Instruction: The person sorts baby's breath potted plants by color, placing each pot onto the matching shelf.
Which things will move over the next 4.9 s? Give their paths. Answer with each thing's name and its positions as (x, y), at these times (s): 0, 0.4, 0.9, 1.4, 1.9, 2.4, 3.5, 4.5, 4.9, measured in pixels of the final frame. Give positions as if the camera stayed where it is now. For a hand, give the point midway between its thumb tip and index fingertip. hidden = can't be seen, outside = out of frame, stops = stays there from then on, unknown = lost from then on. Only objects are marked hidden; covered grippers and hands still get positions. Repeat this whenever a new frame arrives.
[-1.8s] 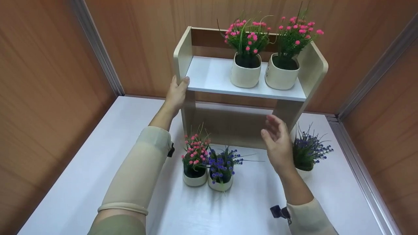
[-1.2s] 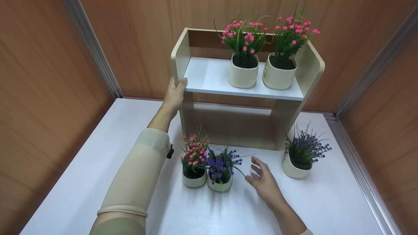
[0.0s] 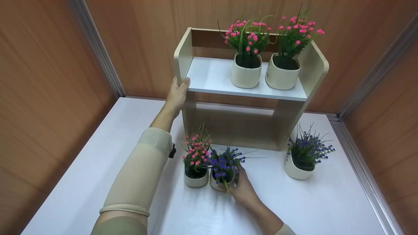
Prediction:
purple-flowered plant in cream pot: (223, 172) (230, 168) (240, 159) (249, 148) (257, 139) (257, 135) (260, 125) (263, 119) (263, 119)
right hand: (226, 172) (233, 167) (242, 159) (249, 149) (256, 142) (257, 139) (262, 128) (265, 124) (268, 128)

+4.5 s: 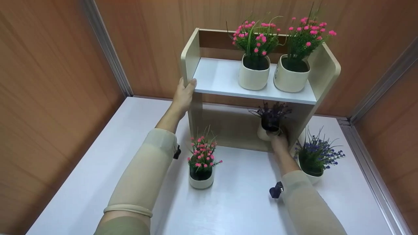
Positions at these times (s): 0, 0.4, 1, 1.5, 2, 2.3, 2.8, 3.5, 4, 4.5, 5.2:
pink-flowered plant in cream pot: (202, 166) (202, 166) (202, 166) (202, 166) (202, 166) (202, 166) (202, 166) (212, 156) (222, 134) (220, 112) (217, 72)
right hand: (272, 127) (275, 130) (257, 147) (225, 160) (206, 172) (203, 170) (203, 170) (213, 161) (222, 142) (220, 120) (219, 81)

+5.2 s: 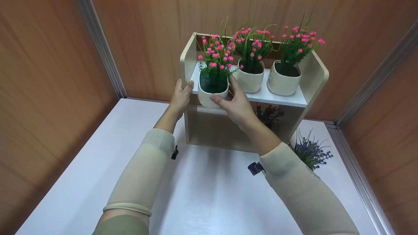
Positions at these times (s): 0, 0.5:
pink-flowered plant in cream pot: (215, 75) (214, 64)
right hand: (217, 83) (215, 74)

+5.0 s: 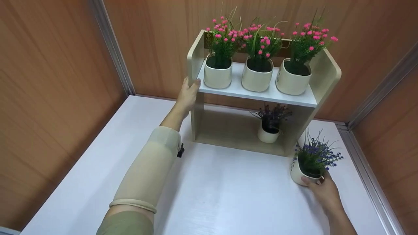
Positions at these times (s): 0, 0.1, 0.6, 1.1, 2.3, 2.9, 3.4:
purple-flowered plant in cream pot: (311, 163) (311, 163) (313, 164) (293, 167) (230, 138) (227, 124) (226, 120)
right hand: (310, 171) (310, 171) (311, 173) (292, 174) (230, 144) (227, 131) (227, 127)

